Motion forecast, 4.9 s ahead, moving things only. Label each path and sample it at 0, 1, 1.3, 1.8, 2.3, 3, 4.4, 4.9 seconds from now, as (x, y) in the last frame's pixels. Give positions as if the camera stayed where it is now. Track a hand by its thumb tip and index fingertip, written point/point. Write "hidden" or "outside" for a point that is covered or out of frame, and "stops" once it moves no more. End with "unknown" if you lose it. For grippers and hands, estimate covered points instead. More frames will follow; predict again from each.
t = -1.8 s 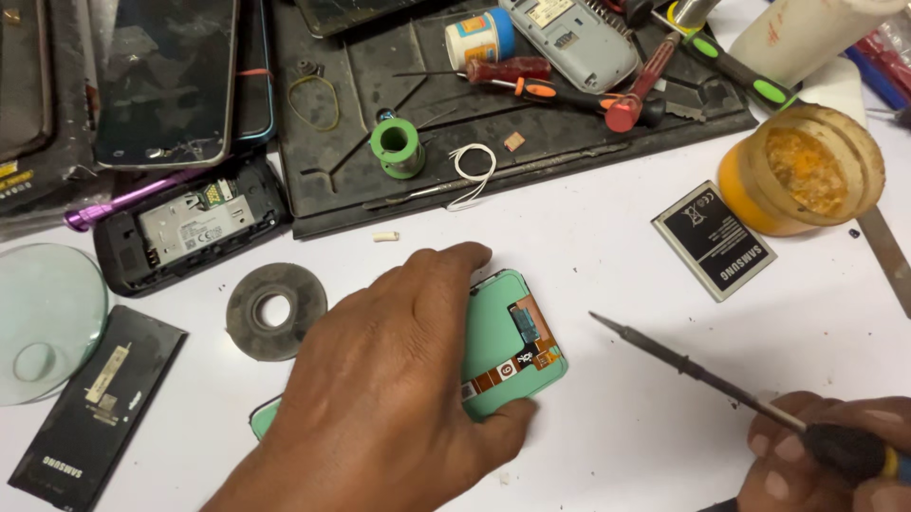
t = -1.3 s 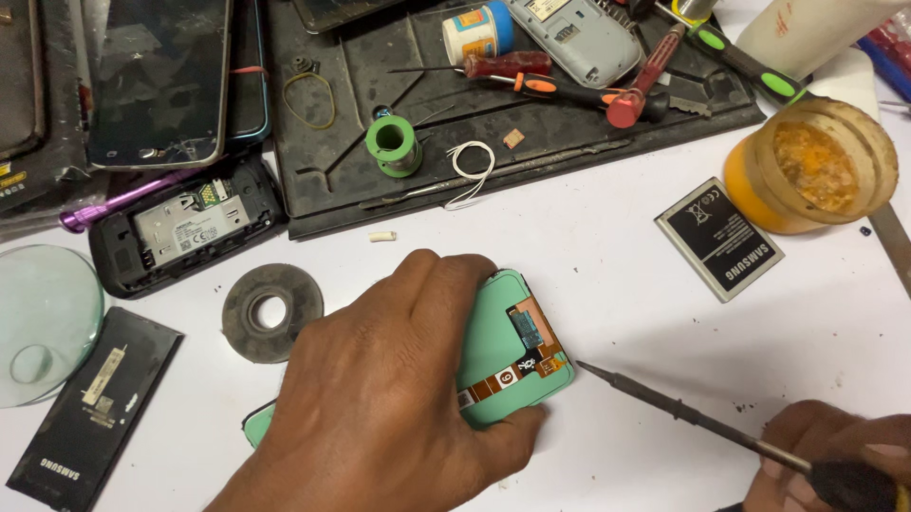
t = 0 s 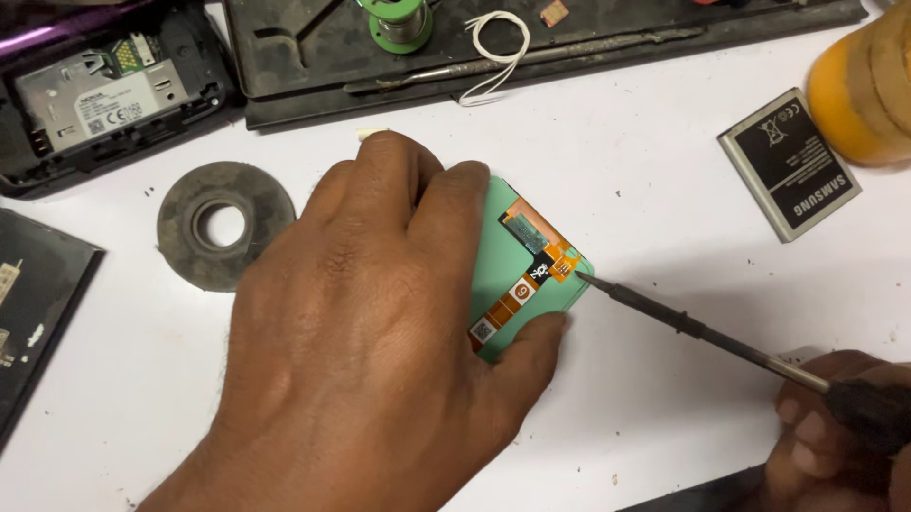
soldering iron with yellow and blue handle: (865, 408) (862, 400) (849, 391) (841, 389) (852, 386) (846, 380) stops
right hand: (823, 391)/(818, 404) (807, 397)/(812, 403) (850, 383)/(817, 403) (830, 387)/(817, 415) (812, 395)/(809, 405) (843, 373)/(813, 391) (826, 389)/(803, 389) (803, 410)/(808, 401)

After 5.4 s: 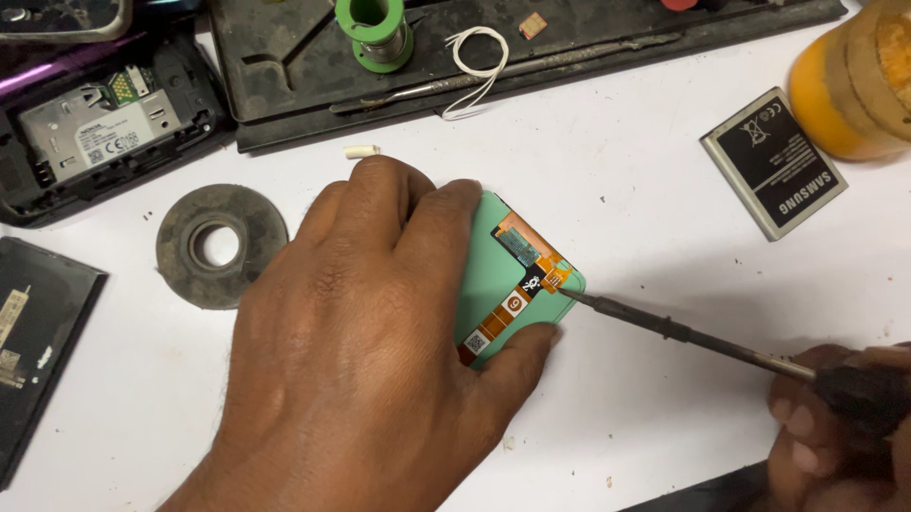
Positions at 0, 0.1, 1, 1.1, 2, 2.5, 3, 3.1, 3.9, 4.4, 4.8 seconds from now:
soldering iron with yellow and blue handle: (856, 393) (859, 394) (880, 371) (884, 372) (881, 371) (863, 355) (848, 306) (856, 307) outside outside outside
green-backed phone display panel: (470, 306) (470, 305) (422, 329) (424, 321) (456, 309) (456, 309) (456, 309) (453, 316) (453, 334) stops
black tape roll: (221, 246) (221, 246) (221, 242) (222, 222) (225, 226) (227, 227) (227, 227) (227, 227) (227, 227) (227, 227) (177, 284)
left hand: (534, 338)/(460, 209) (534, 338)/(460, 209) (543, 392)/(528, 198) (527, 396)/(535, 207) (384, 239)/(425, 114) (323, 220)/(380, 95) (297, 312)/(377, 190) (319, 340)/(393, 211) (437, 475)/(484, 251) (468, 449)/(499, 226) (495, 444)/(507, 283)
right hand: (832, 383)/(814, 400) (832, 380)/(815, 395) (841, 361)/(818, 368) (845, 360)/(819, 367) (846, 348)/(819, 354) (838, 336)/(812, 342) (837, 322)/(809, 329) (847, 323)/(816, 328) outside outside outside

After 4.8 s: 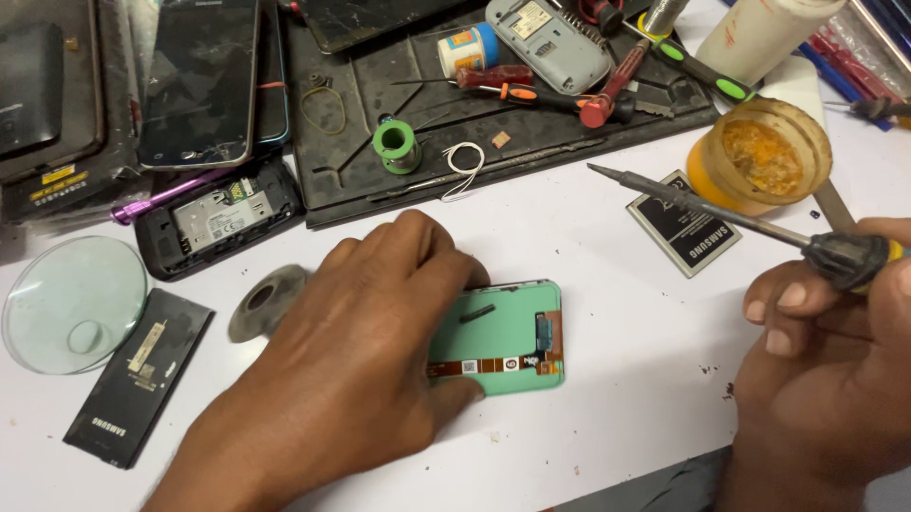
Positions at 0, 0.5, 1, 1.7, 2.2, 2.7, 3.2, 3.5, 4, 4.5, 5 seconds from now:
soldering iron with yellow and blue handle: (845, 260) (847, 260) (823, 241) (763, 207) (840, 247) (848, 251) (846, 247) (847, 250) (844, 248) (848, 255) (850, 257)
green-backed phone display panel: (444, 341) (433, 328) (437, 327) (432, 375) (432, 375) (440, 361) (430, 353) (425, 352) (425, 352) (431, 335) (415, 346)
small black and brown strip: (477, 313) (481, 317) (496, 315) (473, 227) (454, 216) stops
left hand: (464, 395)/(470, 292) (471, 333)/(460, 264) (475, 334)/(490, 307) (450, 251)/(432, 246) (481, 387)/(448, 299) (482, 448)/(447, 306) (553, 389)/(461, 313) (551, 386)/(466, 307) (512, 373)/(470, 280) (503, 345)/(464, 280) (421, 221)/(408, 205)
right hand: (887, 292)/(845, 275) (897, 288)/(841, 270) (784, 317)/(780, 320) (778, 302)/(769, 290) (811, 306)/(818, 279) (898, 282)/(847, 262) (883, 317)/(826, 298) (886, 313)/(832, 295) (876, 304)/(821, 288) (876, 303)/(824, 287) (899, 287)/(846, 269)

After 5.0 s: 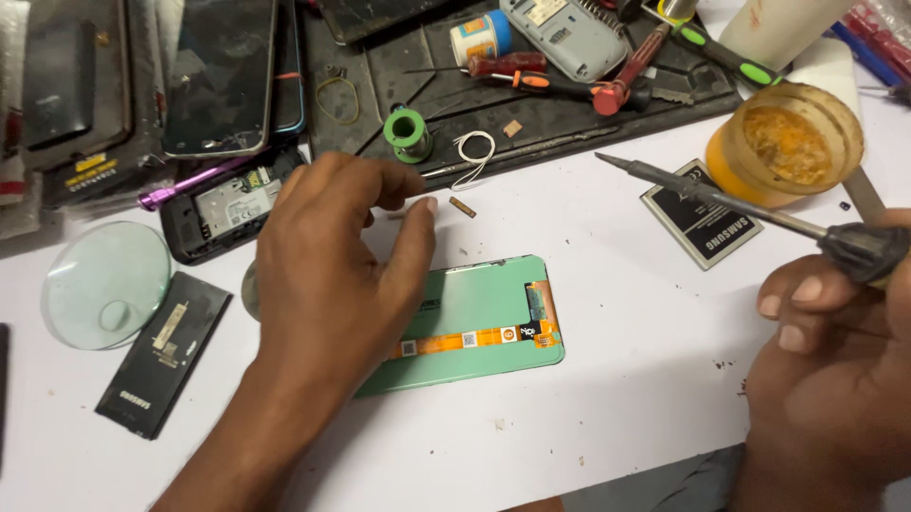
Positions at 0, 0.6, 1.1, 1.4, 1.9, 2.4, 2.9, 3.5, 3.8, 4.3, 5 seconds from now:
soldering iron with yellow and blue handle: (861, 250) (890, 212) (845, 190) (830, 199) (769, 212) (816, 203) (755, 220) (741, 215) (755, 220) (784, 205) (828, 194)
coil of thin white wire: (474, 152) (520, 135) (615, 273) (626, 296) (626, 297) (634, 315) (594, 307) (599, 307) (596, 306) (620, 304) (640, 291)
left hand: (423, 210)/(411, 194) (511, 161)/(500, 161) (587, 293)/(589, 292) (612, 334)/(603, 316) (603, 326)/(595, 310) (600, 357)/(607, 339) (621, 328)/(610, 313) (592, 296)/(603, 299) (553, 259)/(571, 272) (607, 326)/(594, 311) (611, 331)/(613, 326)
right hand: outside/(857, 263) outside (690, 297)/(813, 225) (676, 300)/(799, 242) (642, 300)/(732, 251) (656, 298)/(799, 235) (636, 313)/(738, 257) (623, 329)/(720, 264) (626, 325)/(730, 266) (654, 314)/(769, 248) (689, 295)/(818, 232)

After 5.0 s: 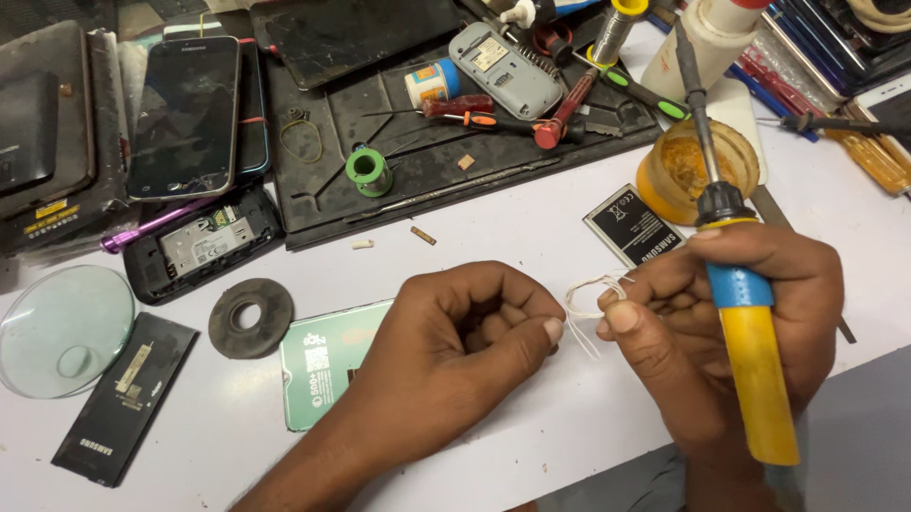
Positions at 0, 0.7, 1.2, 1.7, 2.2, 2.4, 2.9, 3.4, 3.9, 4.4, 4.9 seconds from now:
soldering iron with yellow and blue handle: (722, 206) (691, 217) (655, 227) (699, 218) (684, 223) (680, 224) (730, 230) (703, 241) (796, 231) (706, 257) (730, 249)
coil of thin white wire: (591, 300) (568, 306) (556, 313) (575, 302) (569, 310) (573, 309) (566, 328) (540, 332) (510, 317) stops
left hand: (562, 335)/(565, 331) (548, 341)/(556, 323) (537, 306)/(523, 303) (542, 336)/(536, 286) (552, 317)/(560, 300) (561, 329)/(558, 310) (558, 330)/(561, 331) (533, 314)/(538, 301) (549, 315)/(542, 335) (560, 343)/(562, 347) (557, 338)/(556, 342)
right hand: (625, 298)/(719, 238) (598, 309)/(678, 247) (576, 316)/(636, 261) (600, 309)/(685, 249) (594, 315)/(671, 257) (595, 323)/(670, 267) (594, 338)/(690, 268) (595, 327)/(683, 286) (633, 306)/(746, 267) (585, 341)/(671, 297) (590, 340)/(683, 290)

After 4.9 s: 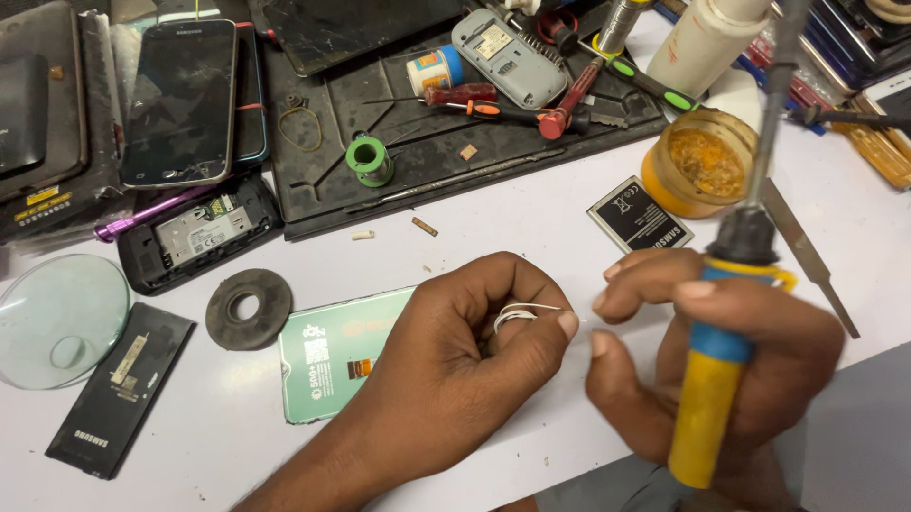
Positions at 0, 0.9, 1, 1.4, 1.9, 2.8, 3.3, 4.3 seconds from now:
soldering iron with yellow and blue handle: (744, 239) (717, 252) (742, 249) (850, 196) (789, 246) (825, 149) (900, 139) (686, 243)
coil of thin white wire: (517, 316) (542, 336) (555, 351) (565, 397) (525, 342) (499, 315) (520, 316) (560, 336)
jar of orange soldering flux: (703, 162) (703, 162) (703, 162) (703, 162) (703, 162) (734, 198) (743, 212) (546, 321)
left hand: (564, 330)/(563, 334) (574, 357)/(566, 354) (576, 369)/(570, 357) (592, 404)/(595, 385) (574, 349)/(571, 359) (546, 320)/(541, 327) (560, 323)/(552, 325) (545, 347)/(537, 336)
right hand: (598, 332)/(696, 281) (604, 345)/(690, 308) (611, 344)/(696, 312) (693, 264)/(788, 234) (618, 334)/(737, 292) (705, 232)/(779, 166) (689, 250)/(834, 148) (530, 388)/(633, 299)

